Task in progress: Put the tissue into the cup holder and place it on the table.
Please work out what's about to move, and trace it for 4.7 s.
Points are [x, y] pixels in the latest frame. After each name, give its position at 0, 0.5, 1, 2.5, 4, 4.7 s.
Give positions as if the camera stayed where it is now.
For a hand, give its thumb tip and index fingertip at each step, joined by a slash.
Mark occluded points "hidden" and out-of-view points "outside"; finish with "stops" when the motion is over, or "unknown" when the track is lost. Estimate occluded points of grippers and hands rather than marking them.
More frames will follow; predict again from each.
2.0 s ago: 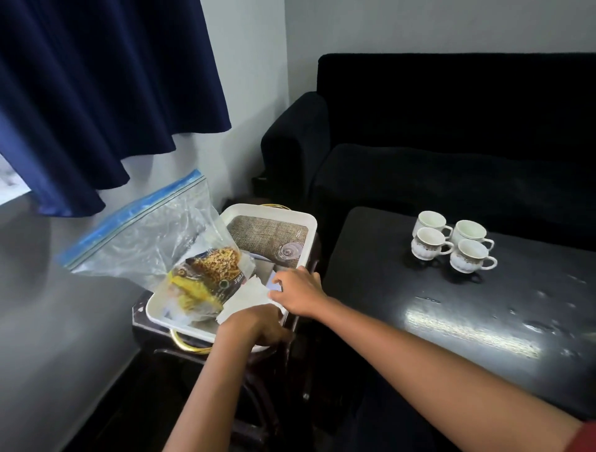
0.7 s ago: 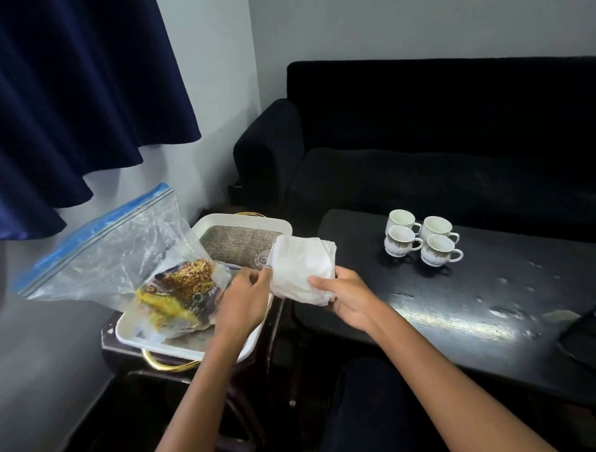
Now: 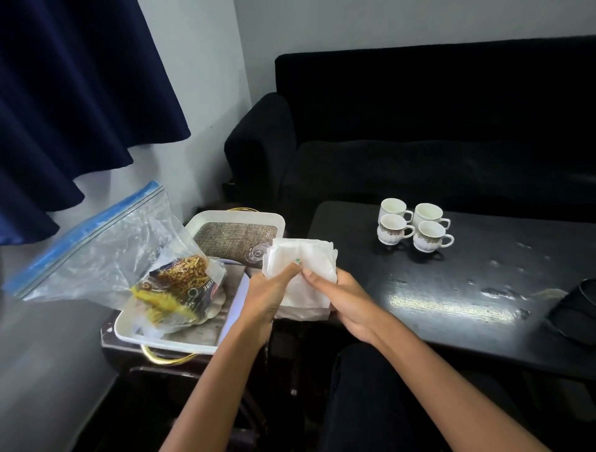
stack of white tissues: [301, 275] [309, 276] [315, 272] [408, 289] [395, 288] [420, 308]
black mesh cup holder: [575, 315] [575, 315] [575, 315] [575, 315] [420, 290] [424, 294]
left hand: [300, 262]/[298, 267] [300, 265]/[302, 261] [260, 251]/[309, 252] [402, 294]/[404, 287] [392, 289]/[392, 284] [425, 288]/[422, 292]
right hand: [302, 267]/[296, 264] [312, 272]/[310, 266] [308, 273]/[309, 261] [470, 293]/[466, 284] [447, 301]/[427, 274] [417, 291]/[419, 284]

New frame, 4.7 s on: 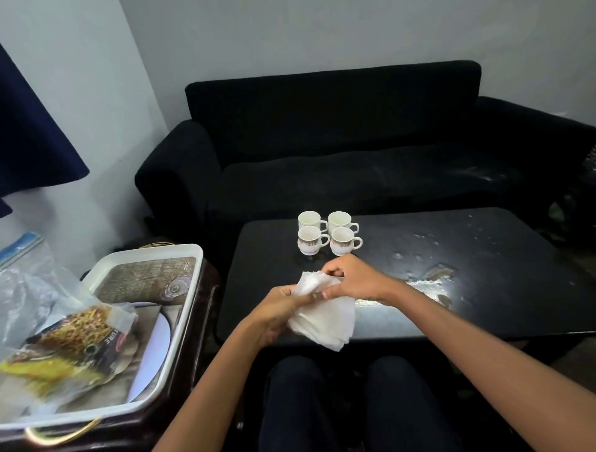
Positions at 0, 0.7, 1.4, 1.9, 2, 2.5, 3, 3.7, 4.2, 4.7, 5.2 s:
stack of white tissues: [324, 312] [329, 275] [341, 261] [337, 277] [336, 277] [330, 274] [329, 276] [336, 280] [346, 280] [351, 279] [369, 268]
black mesh cup holder: [337, 297] [335, 302] [335, 302] [335, 302] [335, 302] [335, 302] [335, 302] [336, 296] [345, 298] [350, 295] [366, 281]
left hand: [324, 294]/[325, 297] [308, 282]/[306, 277] [328, 263]/[329, 257] [326, 285]/[316, 265] [326, 283]/[315, 259] [330, 287]/[320, 260] [328, 289]/[319, 263] [325, 309]/[316, 295] [331, 320]/[331, 283] [328, 314]/[334, 275] [337, 299]/[328, 278]
right hand: [319, 298]/[321, 291] [346, 271]/[354, 273] [351, 270]/[352, 263] [350, 282]/[351, 268] [349, 279]/[349, 266] [333, 283]/[335, 262] [331, 285]/[328, 266] [348, 314]/[347, 278] [361, 316]/[363, 292] [346, 315]/[365, 276] [360, 301]/[382, 271]

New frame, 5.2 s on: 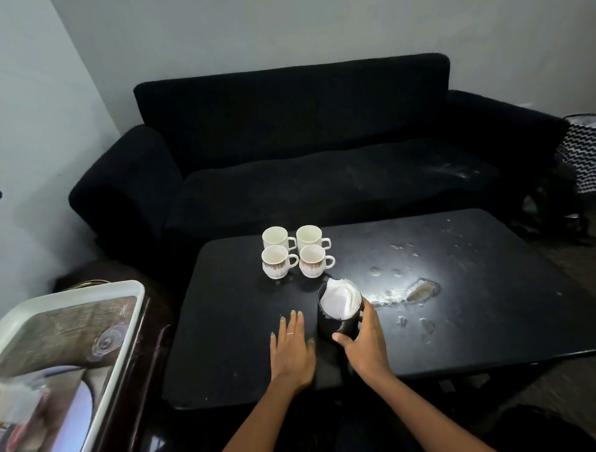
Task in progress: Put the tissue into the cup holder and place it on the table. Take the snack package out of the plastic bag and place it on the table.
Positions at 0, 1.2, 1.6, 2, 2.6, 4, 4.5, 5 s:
stack of white tissues: [340, 299] [345, 217] stops
black mesh cup holder: [338, 315] [342, 227] [339, 223] [341, 228] stops
clear zip bag with blue seal: [19, 410] [19, 410] [19, 410] [19, 410] [19, 410] [19, 410] outside [11, 387]
left hand: [308, 334]/[296, 307] [309, 332]/[295, 317] [310, 332]/[296, 320] [310, 331]/[296, 316] [311, 334]/[292, 309] outside outside outside
right hand: [333, 336]/[357, 297] [331, 243]/[357, 232] [325, 238]/[359, 231] [341, 253]/[365, 239] [353, 322]/[356, 305] [30, 450]/[24, 398] outside [53, 395]/[49, 396]

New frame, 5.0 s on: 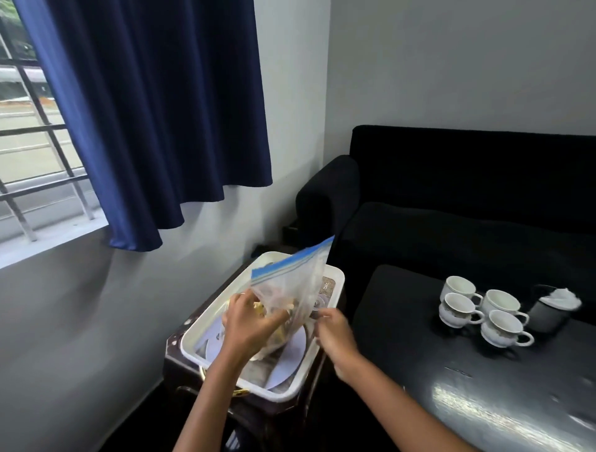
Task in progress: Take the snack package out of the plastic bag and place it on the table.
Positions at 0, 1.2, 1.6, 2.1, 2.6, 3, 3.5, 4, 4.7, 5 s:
clear zip bag with blue seal: [284, 300] [293, 343] [294, 341] [291, 340] [291, 339] [291, 340] [302, 341] [312, 346] [317, 338] [323, 337]
Haldiram's Mixture snack packet: [275, 322] [290, 349] [292, 351] [289, 350] [288, 349] [288, 349] [292, 355] hidden hidden hidden
left hand: [295, 309]/[280, 302] [367, 329]/[368, 323] [365, 339]/[362, 336] [363, 331]/[357, 335] [355, 330]/[351, 335] [361, 320]/[356, 328] [377, 343]/[367, 343] [336, 324]/[341, 332] [368, 361]/[348, 340] [323, 354]/[325, 350]
right hand: [313, 318]/[305, 318] [339, 373]/[346, 361] [379, 332]/[372, 339] [369, 338]/[366, 344] [371, 339]/[372, 347] [363, 337]/[369, 339] [368, 356]/[366, 358] [390, 368]/[387, 362] [357, 409]/[376, 373] [372, 416]/[393, 382]

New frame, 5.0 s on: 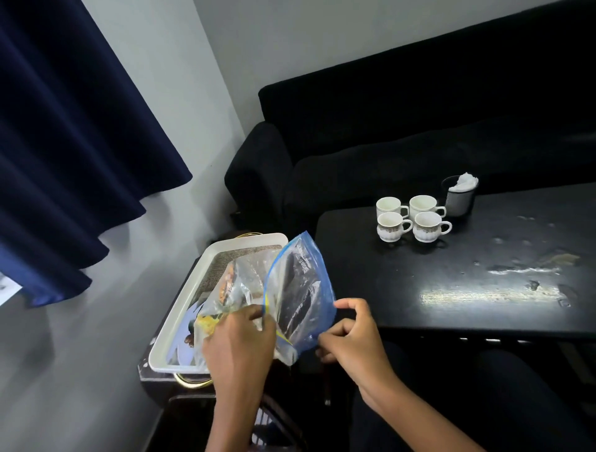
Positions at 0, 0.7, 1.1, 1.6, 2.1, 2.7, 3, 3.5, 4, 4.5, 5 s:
clear zip bag with blue seal: [268, 298] [256, 301] [256, 300] [255, 301] [249, 303] [232, 302] [244, 307] stops
Haldiram's Mixture snack packet: hidden [258, 302] [252, 309] [251, 310] [271, 289] [326, 260] [346, 253] [342, 261] [354, 274] [388, 263] [389, 264]
left hand: [265, 313]/[268, 308] [247, 305]/[244, 302] [249, 307]/[239, 297] [249, 304]/[234, 294] [247, 301]/[233, 295] [286, 284]/[266, 254] [337, 256]/[318, 250] [334, 264]/[332, 259] [319, 262]/[335, 260] [366, 283]/[367, 281] [367, 280]/[368, 283]
right hand: [321, 343]/[329, 308] [289, 287]/[282, 281] [257, 316]/[261, 307] [253, 304]/[254, 305] [280, 288]/[274, 267] [355, 256]/[346, 257] [375, 259]/[363, 267] [376, 275]/[359, 288] [355, 277]/[359, 265] [397, 258]/[382, 260] [398, 262]/[388, 264]

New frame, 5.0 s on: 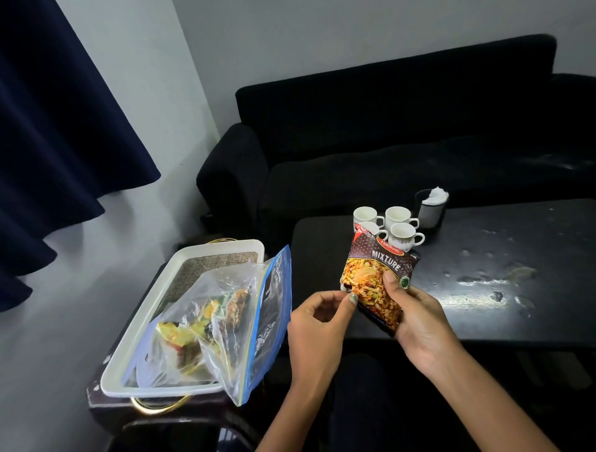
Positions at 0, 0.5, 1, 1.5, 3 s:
Haldiram's Mixture snack packet: [376, 277] [371, 276] [383, 271] [360, 293] [309, 264]
left hand: [352, 293]/[352, 295] [339, 292]/[346, 294] [332, 291]/[338, 297] [314, 285]/[319, 291] [306, 269]/[320, 266]
right hand: [384, 274]/[372, 276] [378, 274]/[370, 271] [394, 266]/[388, 268] [392, 268]/[406, 257] [344, 293]/[347, 271]

